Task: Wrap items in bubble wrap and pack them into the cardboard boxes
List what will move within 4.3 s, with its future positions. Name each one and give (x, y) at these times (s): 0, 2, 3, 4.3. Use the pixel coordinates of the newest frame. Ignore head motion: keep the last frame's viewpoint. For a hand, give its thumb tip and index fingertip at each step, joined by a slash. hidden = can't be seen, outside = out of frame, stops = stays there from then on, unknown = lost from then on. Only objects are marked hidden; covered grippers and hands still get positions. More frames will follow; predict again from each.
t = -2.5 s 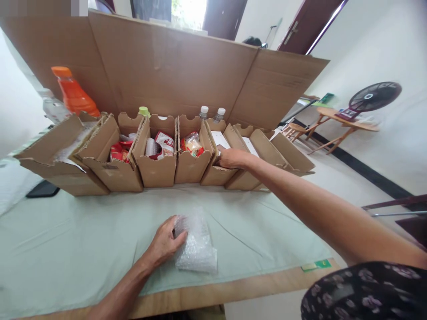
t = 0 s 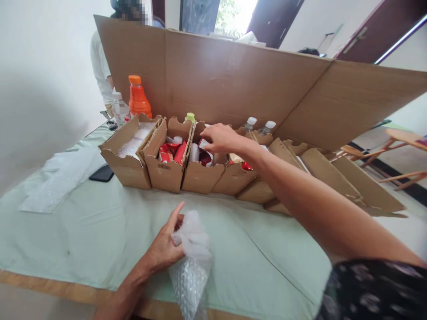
bunch of bubble wrap pieces: (191, 262) (136, 254) (100, 197) (94, 193)
left hand: (189, 244)/(187, 209) (128, 248)/(125, 230) (97, 178)/(93, 155) (47, 194)/(43, 179)
right hand: (205, 151)/(200, 146) (174, 113)/(174, 115) unknown

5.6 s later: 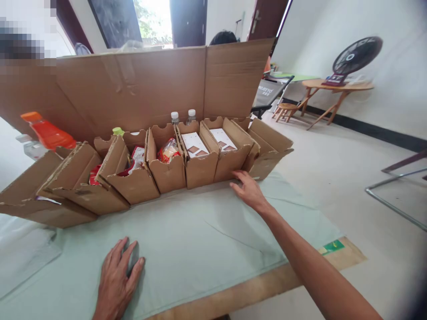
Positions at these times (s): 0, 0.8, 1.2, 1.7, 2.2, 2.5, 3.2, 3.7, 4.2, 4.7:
cardboard box with red snack packets: (268, 149) (266, 153) (274, 189) (237, 189) (245, 178) (246, 178) (214, 186) stops
bubble wrap strip: hidden hidden hidden hidden hidden hidden outside outside (79, 244) (157, 301)
left hand: (139, 259)/(137, 243) (138, 261)/(135, 246) (137, 259)/(136, 246) (182, 246)/(180, 225) (215, 209)/(210, 186) (212, 207)/(205, 186) (117, 307)/(133, 281) (54, 291)/(62, 278) (27, 310)/(24, 294) (95, 284)/(98, 262)
right hand: (231, 184)/(228, 174) (274, 161)/(268, 161) (256, 191)/(258, 197) (299, 151)/(297, 143) (281, 191)/(269, 182) (263, 199)/(262, 189) unknown

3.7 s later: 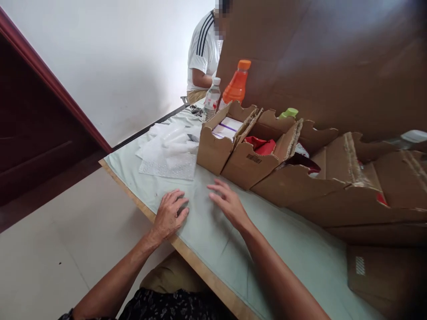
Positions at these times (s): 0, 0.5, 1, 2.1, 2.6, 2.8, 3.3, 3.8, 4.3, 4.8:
bubble wrap strip: (165, 169) (248, 214) (262, 317) (272, 275) (262, 257) (266, 267) (259, 247) (264, 243) (263, 248) (268, 254)
left hand: (184, 207)/(189, 203) (178, 208)/(178, 196) (220, 240)/(224, 224) (243, 238)/(238, 238) (233, 223)/(237, 207) (250, 219)/(265, 206) (247, 251)/(259, 251) (232, 256)/(236, 261) (243, 271)/(238, 271) (242, 272)/(253, 262)
right hand: (207, 192)/(204, 187) (287, 245)/(312, 235) outside outside/(326, 312) (306, 310)/(319, 288) outside/(290, 311) outside (280, 286)/(267, 278) (265, 297)/(266, 286) (289, 292)/(274, 289)

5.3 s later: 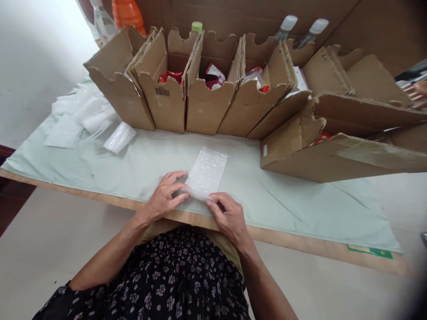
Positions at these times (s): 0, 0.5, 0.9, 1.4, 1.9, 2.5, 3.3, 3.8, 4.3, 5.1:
cardboard box with red snack packets: (339, 141) (339, 141) (339, 141) (339, 141) (339, 141) (339, 141) (339, 141) (339, 141) (360, 152) (355, 154)
bubble wrap strip: (206, 174) (206, 176) (204, 177) (209, 178) (205, 180) (199, 182) (193, 193) (283, 195) outside hidden
left hand: (186, 192)/(189, 191) (189, 194)/(193, 189) (184, 197)/(187, 199) (191, 188)/(195, 177) (190, 188)/(197, 184) (190, 190)/(195, 186) (195, 198)/(194, 192) (249, 194)/(255, 161) (324, 164)/(339, 170) (318, 162)/(344, 169)
right hand: (210, 201)/(207, 204) (210, 199)/(215, 205) (203, 210)/(200, 200) (212, 203)/(212, 192) (216, 196)/(213, 188) (212, 199)/(211, 188) (206, 200)/(201, 195) (294, 207)/(288, 204) outside (320, 154)/(313, 158)

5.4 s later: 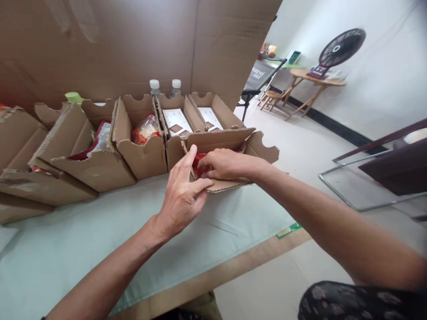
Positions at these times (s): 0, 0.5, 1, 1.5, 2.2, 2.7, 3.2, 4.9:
cardboard box with red snack packets: (228, 162) (226, 163) (188, 197) (188, 208) (253, 181) (264, 175) (250, 131) (231, 126)
bubble wrap strip: hidden hidden (167, 223) (151, 244) (231, 204) (264, 188) hidden hidden
cardboard box with white carton: (215, 114) (215, 114) (215, 114) (215, 114) (215, 114) (215, 114) (215, 114) (280, 236)
left hand: (202, 185)/(213, 183) (199, 204)/(180, 168) unknown
right hand: (207, 172)/(203, 175) (258, 184)/(267, 166) (219, 224)/(227, 205) (202, 236)/(212, 213) (290, 176)/(275, 169) (248, 212)/(255, 200) (243, 157)/(243, 147) (329, 293)/(350, 257)

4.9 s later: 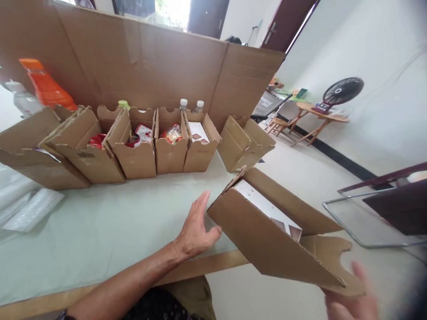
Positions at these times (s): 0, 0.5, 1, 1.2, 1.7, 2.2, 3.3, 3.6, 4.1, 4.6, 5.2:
cardboard box with white carton: (277, 231) (199, 174) (186, 164) stops
bubble wrap strip: (35, 209) (35, 209) (35, 209) (42, 202) (77, 201) (156, 228) (158, 226) (166, 225) (174, 226) (160, 237) (129, 232)
left hand: (217, 226)/(209, 191) (174, 206)/(160, 185) (104, 209)/(99, 192) (38, 217)/(23, 205) (43, 227)/(64, 210) (109, 232)/(116, 214) (100, 220)/(107, 207) (142, 243)/(145, 216) (141, 243)/(144, 219) (91, 226)/(93, 222) (103, 262)/(121, 229)
right hand: (318, 287)/(337, 259) (220, 193)/(222, 189) (211, 210)/(213, 201) (210, 211)/(211, 206) (181, 220)/(184, 208) (153, 227)/(156, 221) (193, 211)/(204, 194) (172, 222)/(173, 201) (225, 216)/(228, 208) (203, 234)/(206, 220) (153, 261)/(144, 256)

